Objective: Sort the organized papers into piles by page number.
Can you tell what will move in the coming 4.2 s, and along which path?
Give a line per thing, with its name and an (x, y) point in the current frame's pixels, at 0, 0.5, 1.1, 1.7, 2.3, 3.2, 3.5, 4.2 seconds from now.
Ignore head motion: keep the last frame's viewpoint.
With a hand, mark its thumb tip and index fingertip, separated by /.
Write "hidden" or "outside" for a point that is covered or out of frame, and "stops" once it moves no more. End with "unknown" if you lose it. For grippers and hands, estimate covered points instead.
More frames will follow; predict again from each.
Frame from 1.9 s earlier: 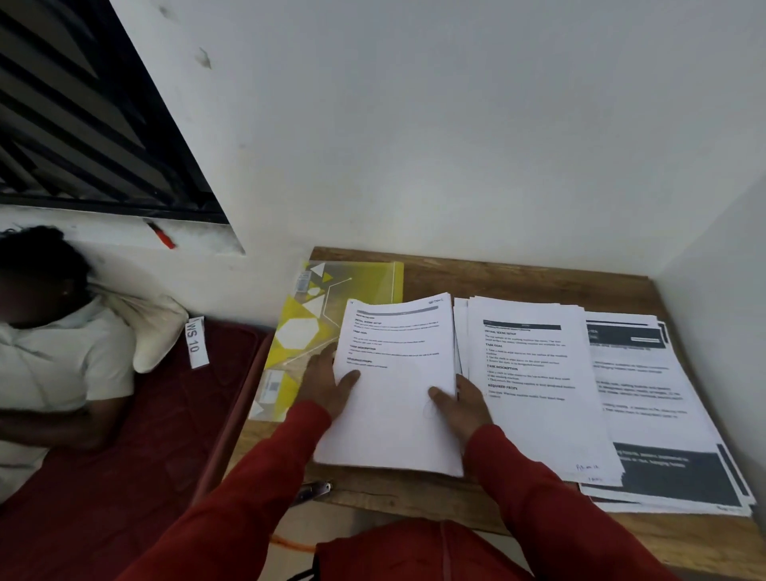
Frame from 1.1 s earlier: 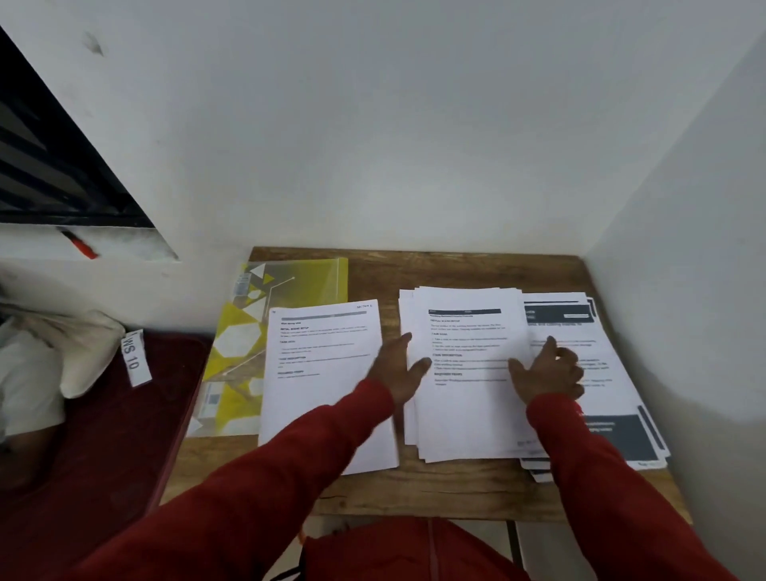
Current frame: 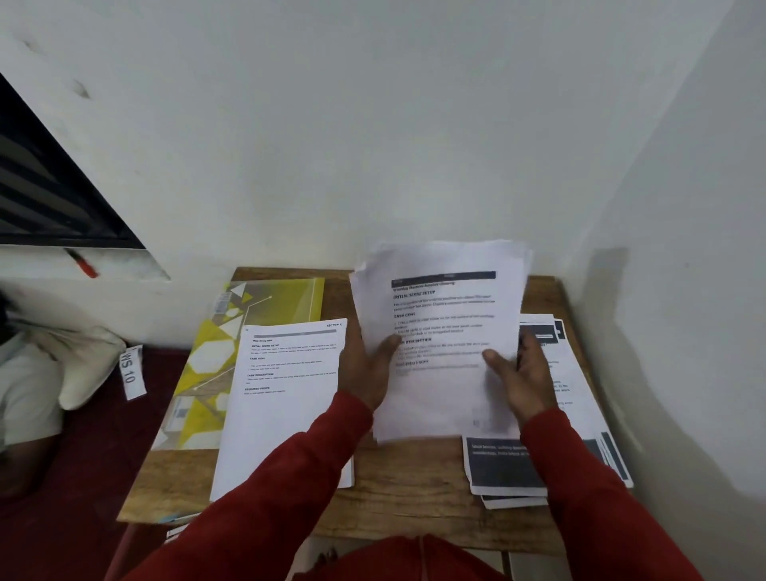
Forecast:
paper stack with narrow dark header stripe: (440, 340) (430, 341) (423, 340) (411, 401) stops
paper stack with wide dark bands marked 2946: (560, 407) (560, 407) (560, 407) (560, 407) (523, 403) (557, 308) (578, 310) (570, 333)
left hand: (395, 338)/(373, 308) (387, 348)/(359, 324) (371, 335)/(359, 320) (412, 400)/(393, 357) (465, 435)/(457, 388) (510, 311)/(489, 285) (512, 314)/(499, 302) (529, 334)/(506, 318)
right hand: (485, 353)/(500, 328) (473, 349)/(490, 326) (479, 348)/(479, 340) (526, 380)/(540, 368) (552, 390)/(585, 378) (596, 311)/(614, 286) (606, 328)/(634, 306) (612, 357)/(630, 338)

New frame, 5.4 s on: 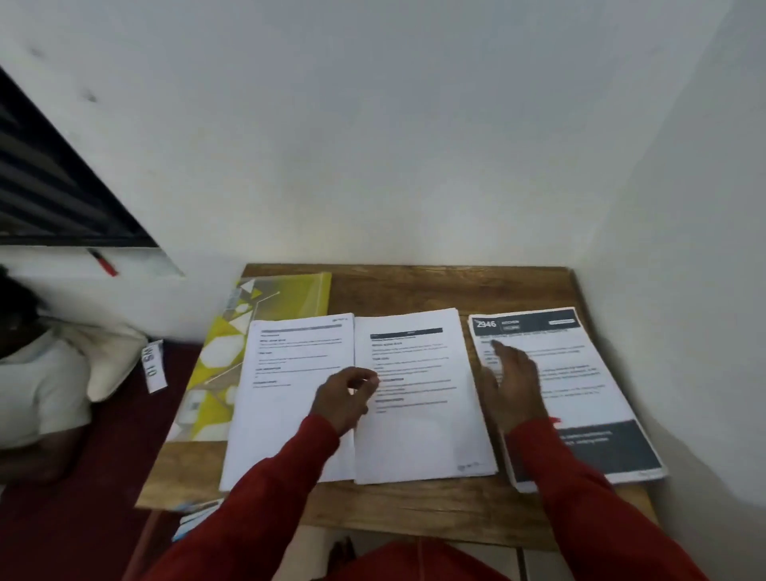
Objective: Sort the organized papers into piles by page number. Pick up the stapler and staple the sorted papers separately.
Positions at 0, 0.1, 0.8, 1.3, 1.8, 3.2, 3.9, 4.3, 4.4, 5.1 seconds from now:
paper stack with light gray header stripe: (293, 391) (293, 391) (271, 398) (206, 369) (338, 322) (346, 344) (335, 342) (334, 338) (343, 341) (346, 292)
left hand: (364, 381)/(364, 377) (304, 382)/(301, 373) (256, 382)/(247, 387) (218, 346)/(228, 344) (325, 333)/(321, 313) (327, 272)/(329, 254) (317, 264)/(328, 259) (296, 237)/(305, 242) (310, 249)/(321, 250) (327, 310)/(335, 297)
right hand: (473, 372)/(480, 351) (403, 389)/(403, 364) (341, 408)/(349, 387) (329, 369)/(369, 334) (431, 330)/(444, 306) (465, 272)/(465, 264) (463, 265)/(469, 252) (431, 290)/(426, 288) (436, 289)/(432, 286) (427, 316)/(430, 306)

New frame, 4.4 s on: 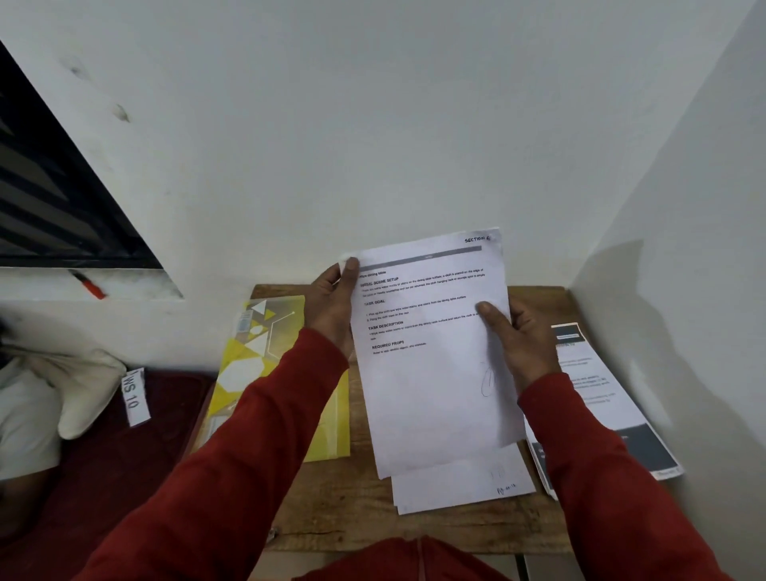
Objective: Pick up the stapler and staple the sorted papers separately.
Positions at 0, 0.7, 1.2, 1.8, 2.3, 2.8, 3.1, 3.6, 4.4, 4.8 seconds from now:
paper stack with light gray header stripe: (432, 350) (417, 305) (401, 344) (395, 360) (401, 391) (285, 372) (245, 392) (232, 385) (355, 393) (372, 392)
small blue and silver stapler: (252, 545) (252, 545) (252, 545) (252, 545) (252, 545) (252, 545) (239, 548) (244, 528) (386, 282) (393, 288)
left hand: (363, 267)/(371, 268) (371, 326)/(376, 314) (325, 266)/(335, 275) (325, 264)/(337, 283) (342, 288)/(354, 294) (189, 308)/(205, 317) (141, 339)/(155, 351) (134, 334)/(151, 334) (337, 295)/(342, 292) (350, 296)/(354, 291)
right hand: (484, 303)/(479, 301) (466, 331)/(469, 320) (454, 365)/(454, 347) (455, 340)/(453, 325) (461, 281)/(455, 289) (347, 363)/(347, 360) (240, 542)/(238, 519) (243, 535)/(229, 506) (370, 295)/(369, 270) (381, 299)/(379, 275)

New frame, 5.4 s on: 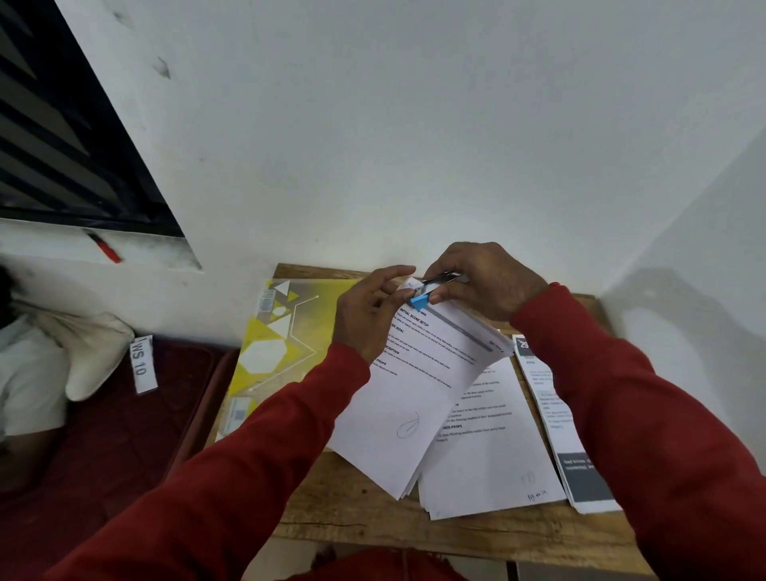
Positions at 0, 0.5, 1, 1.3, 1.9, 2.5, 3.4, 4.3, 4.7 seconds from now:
paper stack with light gray header stripe: (413, 383) (408, 377) (412, 381) (413, 381) (410, 385) (409, 385) (414, 370) (308, 415) (304, 403)
paper stack with narrow dark header stripe: (485, 425) (485, 425) (485, 425) (485, 425) (485, 425) (485, 425) (485, 425) (485, 425) (471, 417)
small blue and silver stapler: (433, 289) (435, 284) (438, 282) (439, 285) (434, 288) (520, 265) (514, 340) (429, 362) (514, 370)
left hand: (405, 288)/(407, 268) (398, 295)/(401, 289) (400, 293)/(403, 293) (401, 294)/(404, 296) (406, 297)/(408, 294) (387, 295)/(395, 300) (363, 333)/(362, 332) (271, 418)/(244, 389) (417, 393)/(412, 385)
right hand: (430, 295)/(425, 277) (436, 286)/(433, 271) (438, 285)/(434, 273) (438, 285)/(433, 274) (443, 286)/(438, 278) (511, 270)/(507, 286) (468, 341)/(487, 344) (409, 371)/(414, 369) (512, 377)/(515, 379)

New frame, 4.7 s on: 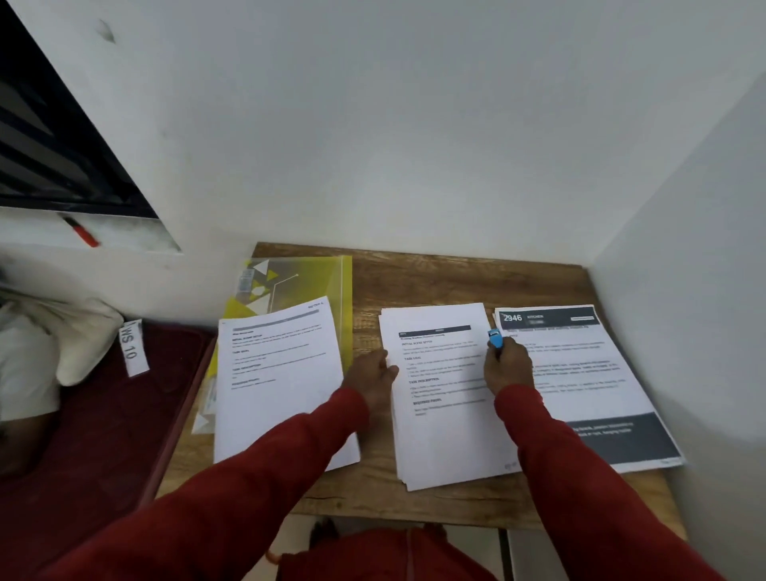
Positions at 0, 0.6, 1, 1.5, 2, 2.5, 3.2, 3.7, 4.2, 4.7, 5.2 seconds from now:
paper stack with narrow dark header stripe: (445, 391) (455, 390) (462, 365) (491, 283) (473, 307) (454, 358) (445, 411) (440, 404) (432, 398) stops
small blue and silver stapler: (496, 343) (483, 346) (515, 335) (547, 304) (526, 319) (517, 317) (493, 366) (442, 330) (396, 317) (393, 316) (395, 310)
left hand: (394, 369)/(391, 361) (408, 361)/(382, 354) (411, 340)/(395, 303) (411, 287)/(395, 271) (397, 286)/(381, 273) (389, 297)/(383, 290) (384, 356)/(384, 351) stops
right hand: (492, 350)/(496, 352) (483, 354)/(485, 349) (491, 337)/(499, 336) (510, 294)/(518, 297) (498, 306)/(501, 302) (488, 325)/(495, 327) (475, 374)/(484, 370) (427, 345)/(433, 323) (403, 331)/(388, 314) (401, 336)/(385, 322) (406, 327)/(390, 314)

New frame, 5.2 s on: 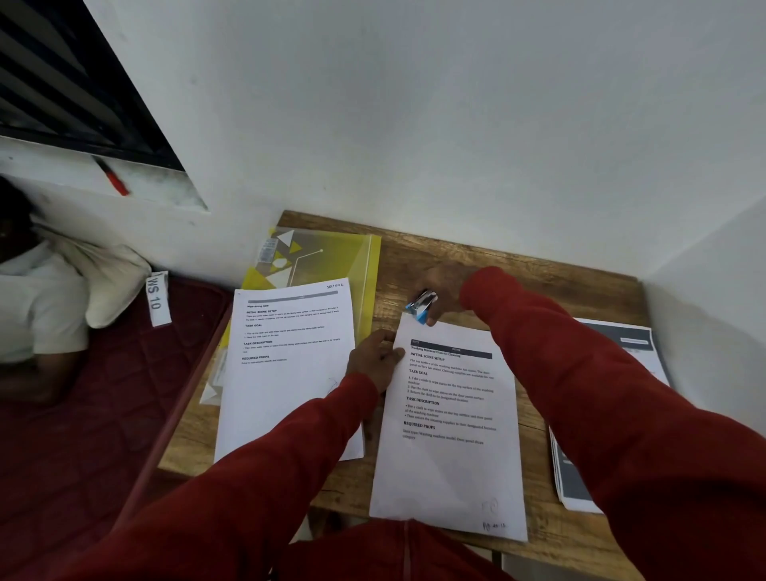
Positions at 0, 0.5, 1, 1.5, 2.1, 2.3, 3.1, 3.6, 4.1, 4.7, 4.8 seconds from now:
paper stack with narrow dark header stripe: (450, 418) (450, 418) (449, 419) (450, 418) (450, 418) (449, 418) (449, 417) (446, 422) (448, 420) (443, 400) (430, 385)
small blue and silver stapler: (421, 305) (414, 308) (419, 312) (421, 308) (420, 312) (419, 317) (413, 314) (414, 313) (466, 305) (504, 371) (495, 368)
left hand: (401, 348)/(399, 341) (403, 348)/(400, 340) (404, 349)/(400, 339) (403, 348)/(400, 341) (404, 348)/(401, 339) (403, 349)/(401, 339) (402, 348)/(400, 338) (404, 350)/(401, 339) (401, 352)/(401, 342) (393, 331)/(389, 320) (375, 320)/(370, 309)
right hand: (431, 326)/(415, 308) (417, 333)/(410, 312) (427, 333)/(410, 315) (426, 330)/(413, 310) (427, 334)/(412, 311) (426, 338)/(410, 315) (421, 334)/(407, 316) (424, 329)/(423, 319) (456, 329)/(463, 309) (487, 379)/(499, 361) (472, 375)/(485, 357)

